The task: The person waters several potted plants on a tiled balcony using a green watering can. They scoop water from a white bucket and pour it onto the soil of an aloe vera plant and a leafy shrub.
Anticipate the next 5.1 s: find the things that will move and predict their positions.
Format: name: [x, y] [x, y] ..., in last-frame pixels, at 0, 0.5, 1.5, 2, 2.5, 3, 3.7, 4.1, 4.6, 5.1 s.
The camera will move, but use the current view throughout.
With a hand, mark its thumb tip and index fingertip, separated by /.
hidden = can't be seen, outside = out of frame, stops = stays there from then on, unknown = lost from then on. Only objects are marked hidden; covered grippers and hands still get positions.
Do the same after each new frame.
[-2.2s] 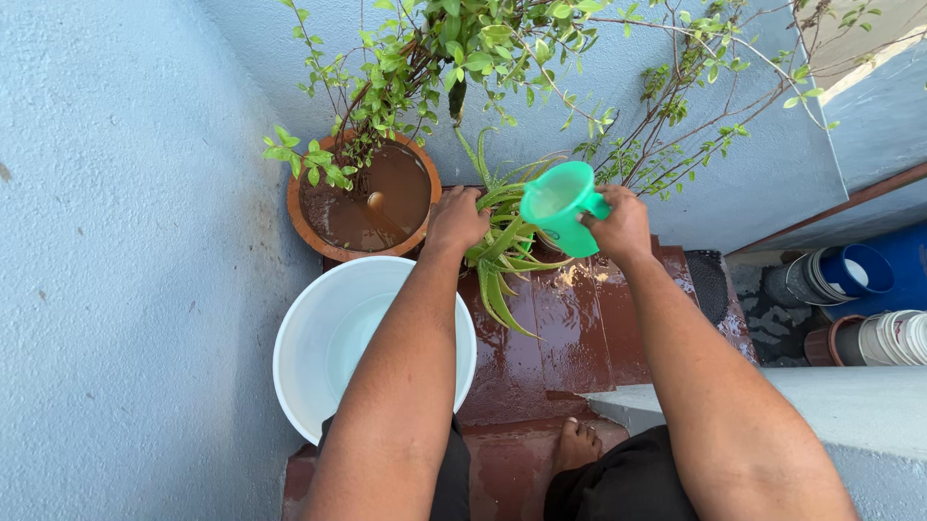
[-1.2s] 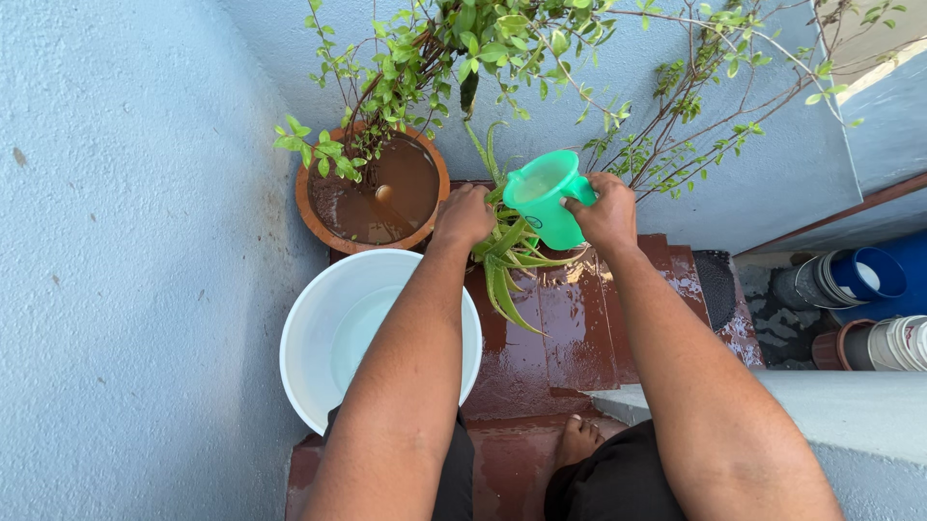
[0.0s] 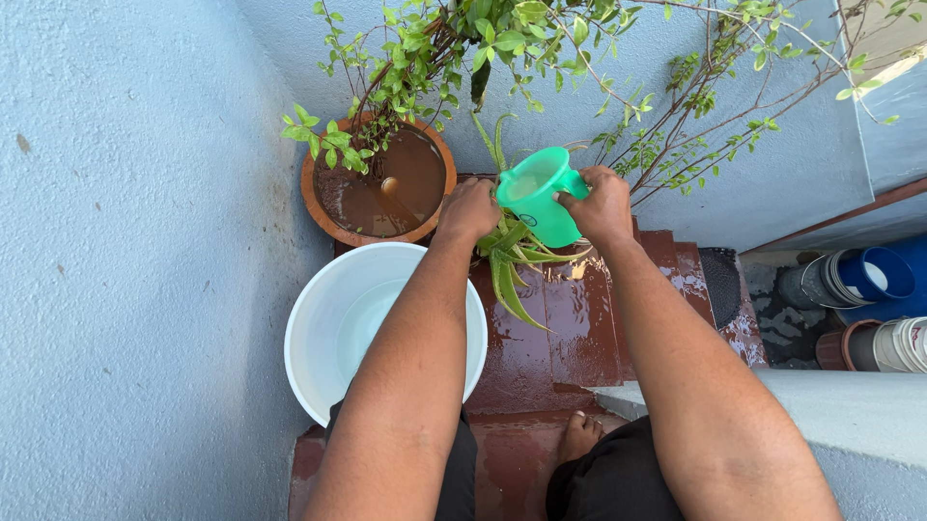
green plastic mug: [542, 197] [540, 200] [533, 209] [531, 208] [527, 205] [536, 211] [498, 209] stops
left hand: [490, 208]/[489, 188] [489, 205]/[490, 188] [488, 209]/[490, 189] [486, 209]/[490, 186] [487, 208]/[489, 185] [485, 205]/[489, 187] [439, 154]/[428, 186] [440, 154]/[434, 181] [452, 153]/[447, 182] [456, 153]/[449, 183]
right hand: [557, 198]/[580, 179] [555, 200]/[576, 180] [547, 210]/[563, 194] [543, 209]/[559, 188] [538, 206]/[555, 186] [552, 210]/[569, 197] [519, 206]/[530, 189] [525, 206]/[536, 184] stops

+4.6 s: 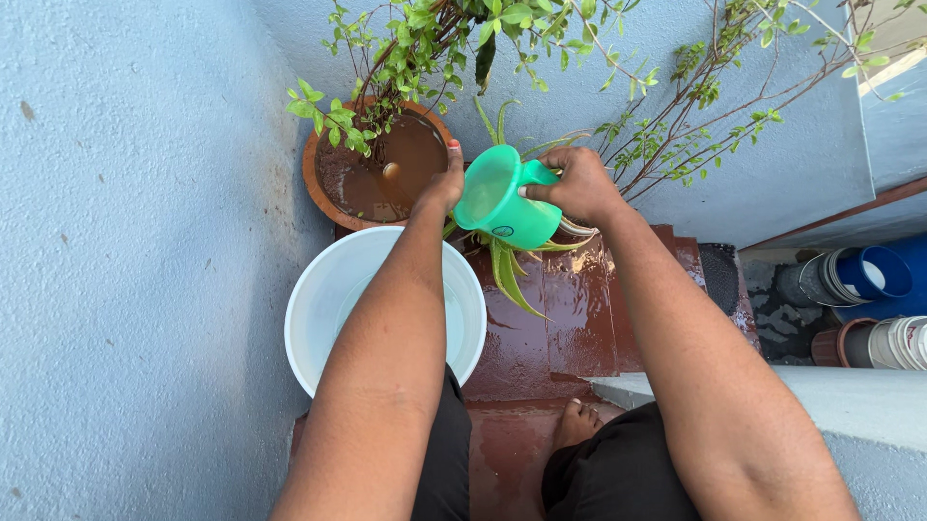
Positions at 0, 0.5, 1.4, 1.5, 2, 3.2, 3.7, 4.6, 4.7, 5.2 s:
green plastic mug: [505, 198] [508, 195] [503, 191] [503, 191] [521, 205] [591, 205] [585, 206] [561, 241] [561, 251] [564, 274]
left hand: [454, 142]/[449, 172] [458, 142]/[450, 173] [459, 140]/[446, 173] [459, 140]/[446, 173] [458, 139]/[442, 172] [489, 133]/[486, 163] [498, 142]/[490, 170] stops
right hand: [523, 196]/[535, 170] [524, 196]/[536, 169] [515, 188]/[528, 165] [515, 190]/[529, 164] [536, 202]/[549, 179] [615, 205]/[627, 193] [609, 206]/[620, 194] [590, 239]/[591, 224] [590, 247]/[591, 235] [595, 267]/[591, 250]

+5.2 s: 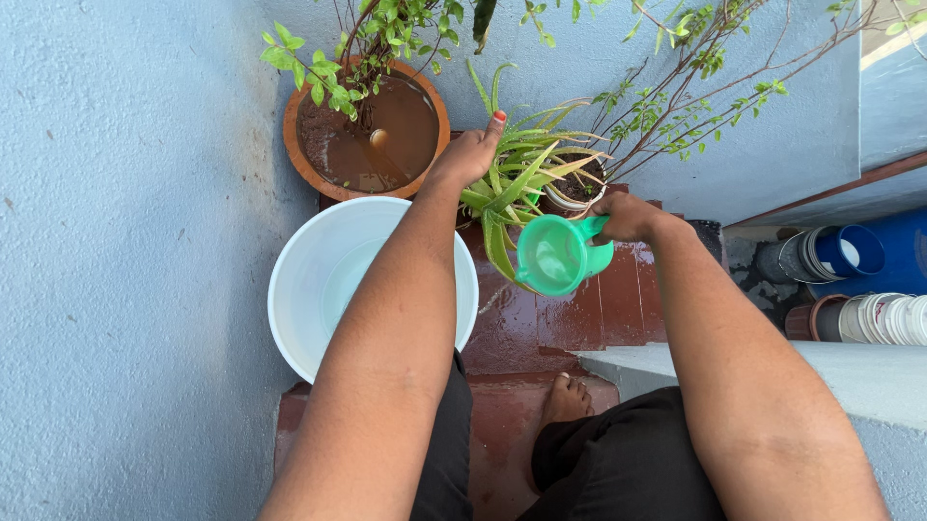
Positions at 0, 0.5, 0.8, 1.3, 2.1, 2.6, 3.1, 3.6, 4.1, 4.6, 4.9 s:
green plastic mug: [561, 253] [547, 240] [552, 252] [550, 235] [594, 169] [584, 172] [606, 152] [593, 158] [612, 186] [631, 158] [627, 152]
right hand: [592, 247]/[589, 229] [582, 237]/[581, 217] [585, 244]/[582, 226] [584, 232]/[583, 215] [618, 171]/[636, 154] [605, 168]/[626, 147] [624, 154]/[649, 137] [628, 150]/[651, 139] [624, 158]/[655, 169] [622, 160]/[659, 166] [629, 147]/[648, 159]

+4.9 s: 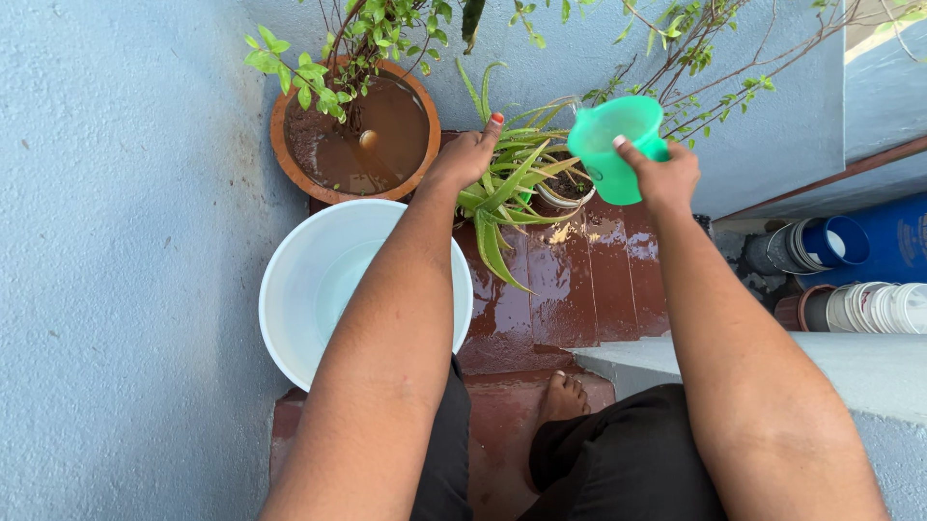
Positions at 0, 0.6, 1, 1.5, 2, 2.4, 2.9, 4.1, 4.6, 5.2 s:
green plastic mug: [617, 148] [623, 172] [653, 190] [660, 191] [656, 190] [648, 184] [647, 187] [639, 191] [642, 189] [636, 176]
left hand: [498, 114]/[485, 150] [528, 130]/[505, 151] [538, 135]/[511, 155] [541, 135]/[513, 159] [543, 137]/[511, 154] stops
right hand: [619, 143]/[639, 154] [621, 177]/[653, 180] [659, 177]/[681, 187] [678, 190]/[698, 184] [672, 187]/[693, 180] [666, 179]/[688, 172] [664, 178]/[684, 174] [661, 178]/[681, 169] [664, 175]/[685, 164] [659, 163]/[680, 148]

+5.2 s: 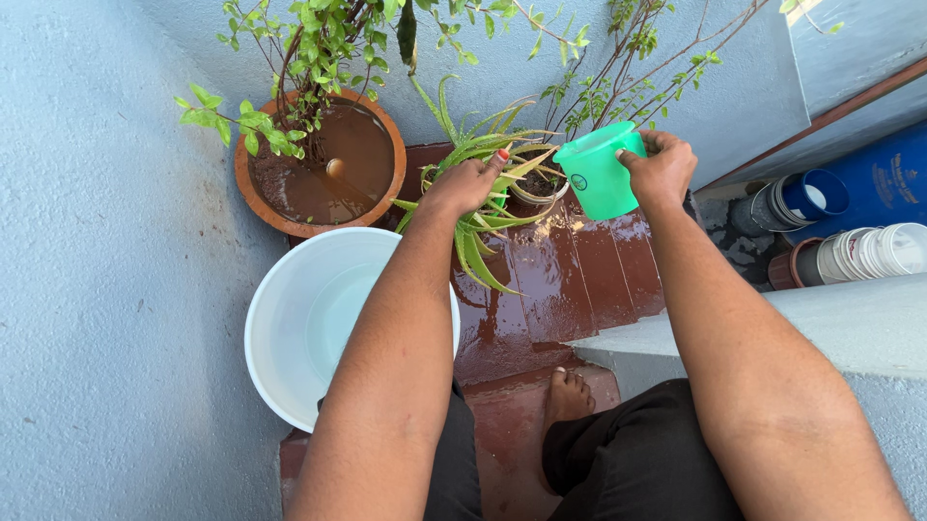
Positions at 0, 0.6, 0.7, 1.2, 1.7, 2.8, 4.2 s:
green plastic mug: [601, 171] [594, 160] [592, 161] [594, 159] [596, 157] [554, 153] [569, 207]
left hand: [504, 155]/[483, 169] [504, 157]/[483, 169] [506, 157]/[484, 170] [509, 159]/[486, 173] [508, 158]/[486, 173] [510, 201]/[507, 130] [502, 207]/[484, 185]
right hand: [621, 155]/[639, 137] [614, 144]/[631, 124] [610, 144]/[629, 123] [613, 143]/[632, 121] [614, 141]/[634, 119] [593, 151]/[598, 130] [578, 198]/[610, 189]

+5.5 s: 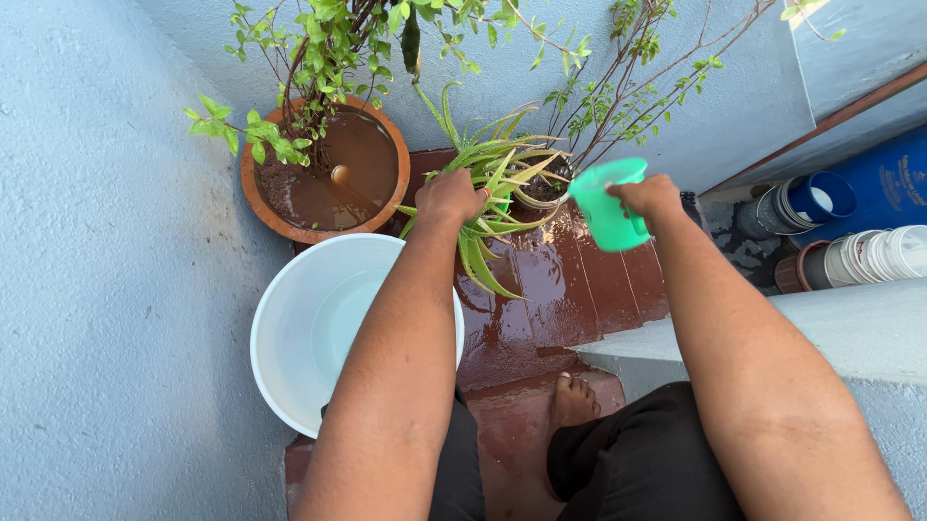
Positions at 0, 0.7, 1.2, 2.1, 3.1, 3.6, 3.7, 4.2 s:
green plastic mug: [611, 204] [566, 216] [541, 218] [602, 136] [600, 189] [633, 153] [635, 142] [590, 213]
left hand: [487, 195]/[465, 190] [474, 200]/[466, 198] [469, 206]/[463, 190] [507, 185]/[521, 131] [505, 203]/[524, 155] stops
right hand: [609, 192]/[626, 203] [580, 228]/[595, 217] [566, 223]/[575, 233] [612, 160]/[607, 175] [614, 184]/[608, 193] [632, 158]/[620, 168] [628, 153]/[615, 165] [619, 182]/[607, 202]

